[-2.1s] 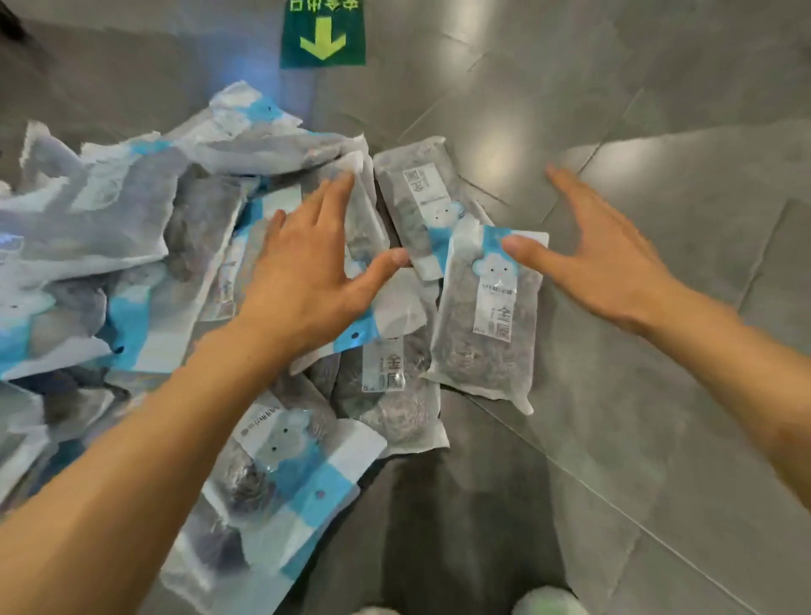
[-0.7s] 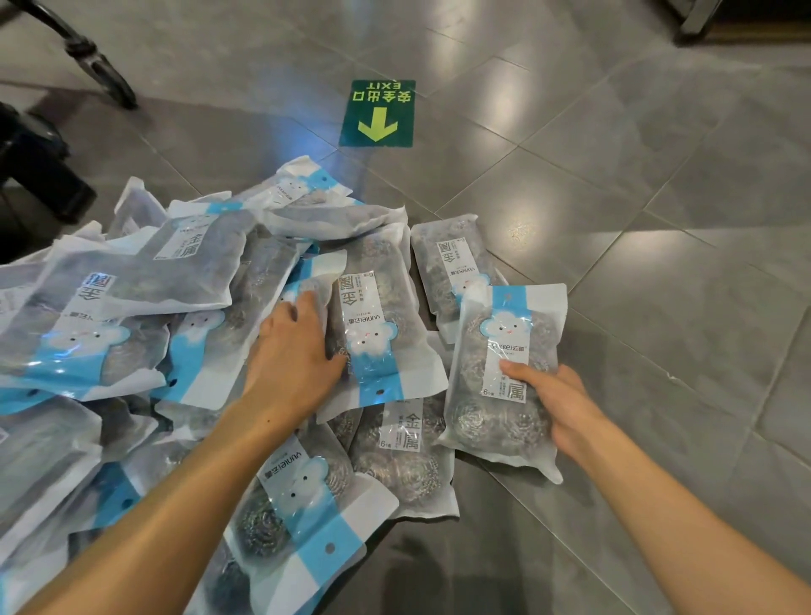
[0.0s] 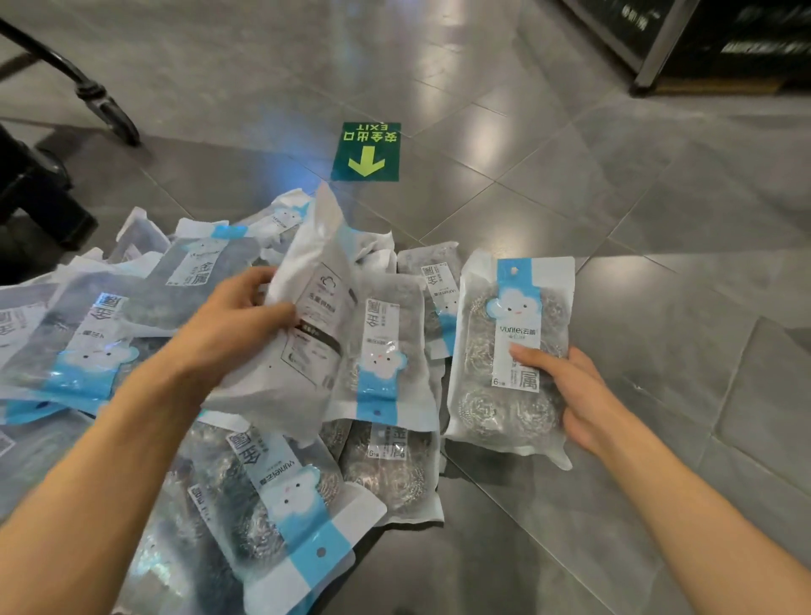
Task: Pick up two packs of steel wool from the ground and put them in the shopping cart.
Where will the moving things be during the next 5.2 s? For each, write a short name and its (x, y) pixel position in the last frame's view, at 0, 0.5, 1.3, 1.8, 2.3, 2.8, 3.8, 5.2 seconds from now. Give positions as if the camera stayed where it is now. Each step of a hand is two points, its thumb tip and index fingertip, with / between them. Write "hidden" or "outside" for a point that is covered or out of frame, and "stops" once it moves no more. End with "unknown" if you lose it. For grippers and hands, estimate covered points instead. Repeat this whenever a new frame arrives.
steel wool pack with blue and white packaging: (512, 355) (506, 336) (616, 91) hidden hidden hidden hidden hidden
steel wool pack with blue and white packaging: (298, 323) (336, 335) outside hidden hidden hidden hidden hidden
left hand: (291, 315)/(303, 287) (319, 306)/(364, 304) outside/(314, 106) unknown
right hand: (510, 351)/(510, 340) (515, 341)/(504, 319) (630, 136)/(590, 134) unknown

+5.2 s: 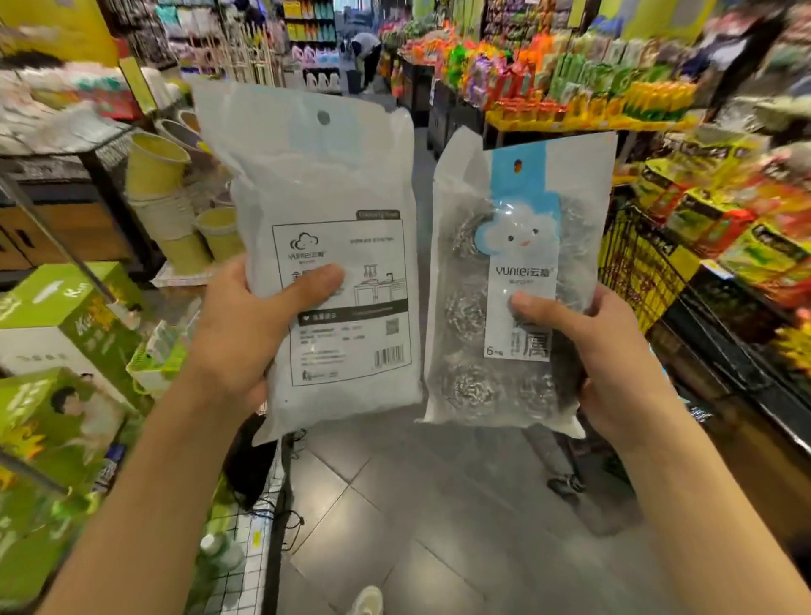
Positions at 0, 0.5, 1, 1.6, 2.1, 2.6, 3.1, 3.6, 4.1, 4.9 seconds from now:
steel wool pack with blue and white packaging: (516, 281) (567, 233) (658, 225) (744, 240) (721, 247) (654, 311) (607, 351) (614, 347) stops
steel wool pack with blue and white packaging: (327, 260) (440, 183) (560, 172) (667, 175) (658, 207) (616, 278) (579, 322) (599, 311) (594, 329) (593, 322)
left hand: (338, 282)/(327, 247) (443, 192)/(443, 179) (563, 177)/(559, 173) (667, 181)/(669, 176) (660, 207)/(663, 208) (626, 274)/(619, 279) (585, 320)/(582, 325) (600, 314)/(595, 307) (608, 331)/(603, 325) (617, 289)/(623, 286)
right hand: (518, 307)/(517, 273) (562, 240)/(576, 224) (655, 224)/(666, 217) (744, 237)/(760, 235) (719, 242)/(734, 248) (650, 303)/(659, 316) (603, 344)/(608, 351) (608, 340)/(618, 349) (614, 345)/(623, 357) (643, 322)/(668, 331)

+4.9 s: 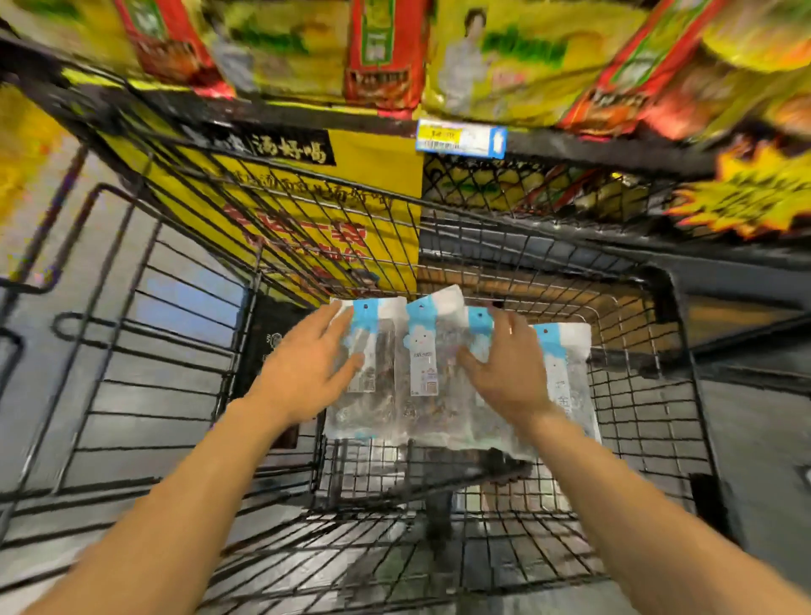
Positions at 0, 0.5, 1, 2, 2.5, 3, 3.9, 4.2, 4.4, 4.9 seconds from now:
left hand: (362, 355)/(344, 307) (788, 159)/outside unknown
right hand: (457, 348)/(490, 314) outside unknown

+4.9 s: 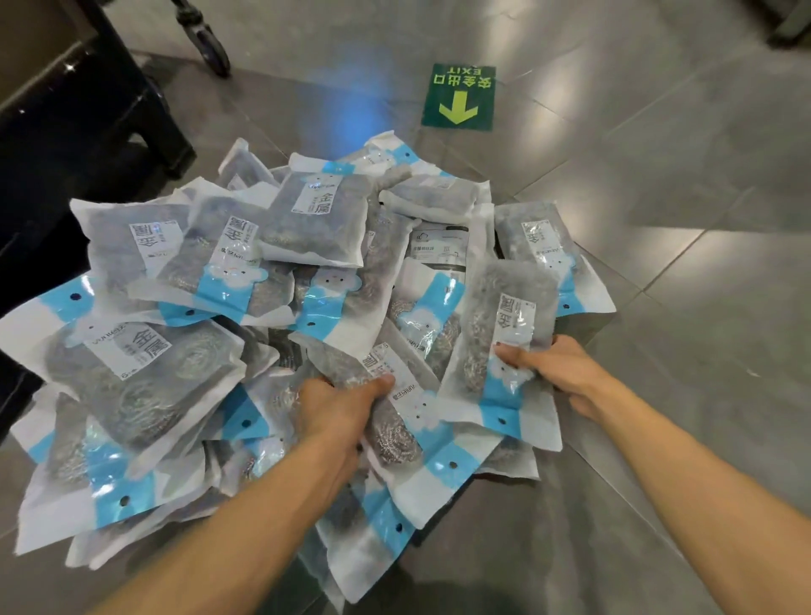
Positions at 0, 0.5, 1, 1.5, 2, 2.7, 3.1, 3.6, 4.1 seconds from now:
steel wool pack with blue and white packaging: (507, 349) (560, 370) (617, 315) outside hidden hidden hidden hidden hidden
steel wool pack with blue and white packaging: (403, 416) (455, 436) (430, 315) (404, 120) hidden hidden hidden hidden hidden
left hand: (397, 380)/(374, 378) (457, 416)/(428, 381) (449, 304)/(433, 263) (442, 49)/(418, 41) unknown
right hand: (498, 354)/(504, 346) (542, 382)/(544, 345) (622, 295)/(621, 263) outside/(806, 64) unknown

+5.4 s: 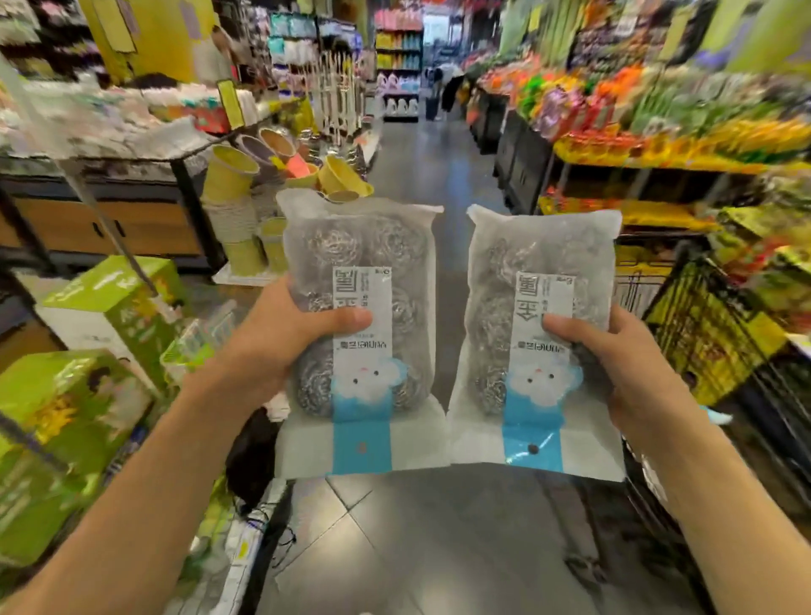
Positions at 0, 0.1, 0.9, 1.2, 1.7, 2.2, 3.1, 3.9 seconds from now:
steel wool pack with blue and white packaging: (539, 340) (550, 334) (582, 251) (645, 247) (742, 266) (765, 299) (662, 417) (679, 412)
steel wool pack with blue and white packaging: (361, 336) (383, 318) (469, 224) (543, 212) (652, 215) (686, 253) (630, 367) (644, 379)
left hand: (366, 323)/(364, 289) (389, 304)/(389, 276) (475, 217)/(477, 211) (553, 214)/(548, 207) (656, 223)/(655, 221) (692, 265)/(694, 267) (637, 366)/(646, 365) (650, 383)/(652, 371)
right hand: (544, 320)/(546, 297) (553, 308)/(557, 286) (596, 240)/(610, 234) (661, 246)/(672, 243) (764, 275)/(778, 276) (776, 315)/(801, 322) (670, 404)/(684, 419) (682, 403)/(705, 426)

